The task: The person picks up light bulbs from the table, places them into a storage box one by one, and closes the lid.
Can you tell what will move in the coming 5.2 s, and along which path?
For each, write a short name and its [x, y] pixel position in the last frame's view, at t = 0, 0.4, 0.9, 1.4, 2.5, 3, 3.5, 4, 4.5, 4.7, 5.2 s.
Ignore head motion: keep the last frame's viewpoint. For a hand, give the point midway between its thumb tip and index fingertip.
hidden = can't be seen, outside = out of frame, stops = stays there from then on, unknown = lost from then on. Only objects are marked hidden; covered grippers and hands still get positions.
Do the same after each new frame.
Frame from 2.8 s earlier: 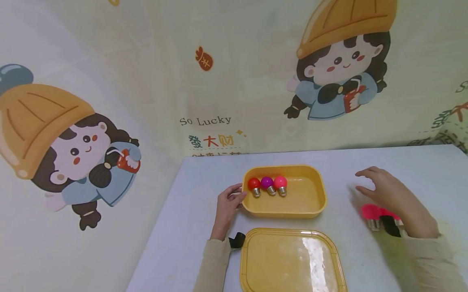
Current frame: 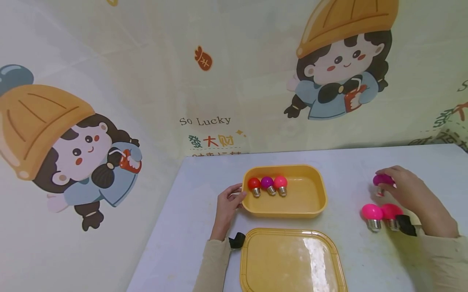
purple light bulb: [382, 182] [377, 180] [367, 180] [357, 181] [331, 181] [318, 183] [304, 187] [294, 193] [287, 197] [285, 198] [282, 198]
right hand: [384, 185] [376, 184] [366, 183] [356, 184] [331, 183] [316, 187] [303, 190] [292, 196] [285, 202] stops

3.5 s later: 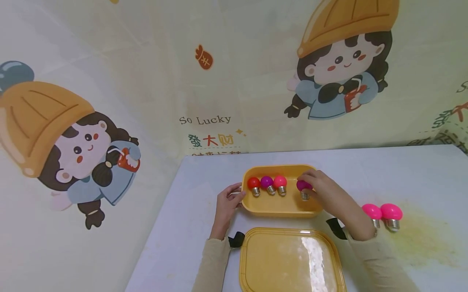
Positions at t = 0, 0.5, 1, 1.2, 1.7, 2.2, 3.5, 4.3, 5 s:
purple light bulb: [303, 187] [294, 192] [286, 197] [285, 197] [281, 198] stops
right hand: [303, 190] [292, 196] [284, 201] [283, 201] [281, 202] [280, 201] [321, 196] [349, 202] [363, 214]

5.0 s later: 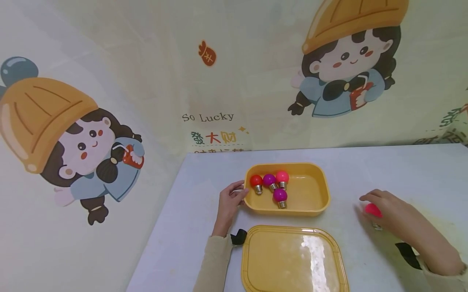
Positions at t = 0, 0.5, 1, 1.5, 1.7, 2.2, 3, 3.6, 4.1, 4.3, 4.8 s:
pink light bulb: [374, 213] [374, 213] [370, 206] [358, 196] [352, 193] [339, 186] [315, 187] [301, 193] [296, 196] stops
right hand: [367, 214] [370, 215] [367, 210] [355, 199] [350, 195] [337, 189] [312, 190] [297, 195] stops

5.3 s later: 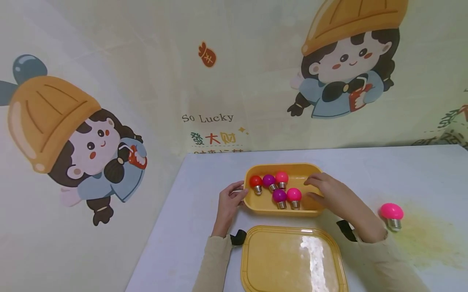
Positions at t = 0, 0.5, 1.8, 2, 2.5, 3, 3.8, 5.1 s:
pink light bulb: [392, 214] [392, 214] [392, 214] [392, 214] [391, 212] [387, 210] [366, 201] [333, 190]
right hand: [309, 194] [330, 195] [376, 207] [382, 208] [387, 212] [384, 210] [359, 203] [326, 191]

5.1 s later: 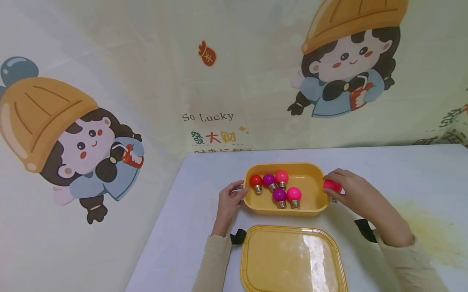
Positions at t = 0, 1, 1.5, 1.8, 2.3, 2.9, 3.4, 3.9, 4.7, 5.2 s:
pink light bulb: [333, 189] [311, 189] [308, 190] [308, 191] [306, 192] [305, 192] [307, 192] [314, 191] stops
left hand: [246, 186] [246, 186] [246, 186] [246, 186] [246, 187] [246, 187] [246, 186] [243, 186] [236, 200] [240, 212]
right hand: [326, 190] [306, 192] [303, 194] [303, 194] [302, 195] [301, 195] [306, 194] [314, 196] [334, 209] [334, 222]

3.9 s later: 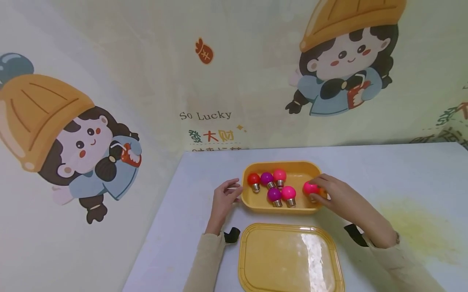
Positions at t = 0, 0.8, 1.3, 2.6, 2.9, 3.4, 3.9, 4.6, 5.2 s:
yellow storage box lid: [290, 260] [290, 260] [290, 260] [290, 259] [290, 259] [290, 258] [289, 256] [288, 248] [285, 236]
left hand: [241, 185] [234, 199] [238, 211] [248, 233] [247, 232] [245, 232] [244, 228] [242, 217] [239, 212]
right hand: [312, 194] [331, 207] [331, 221] [321, 236] [320, 236] [321, 232] [322, 229] [323, 222] [324, 212]

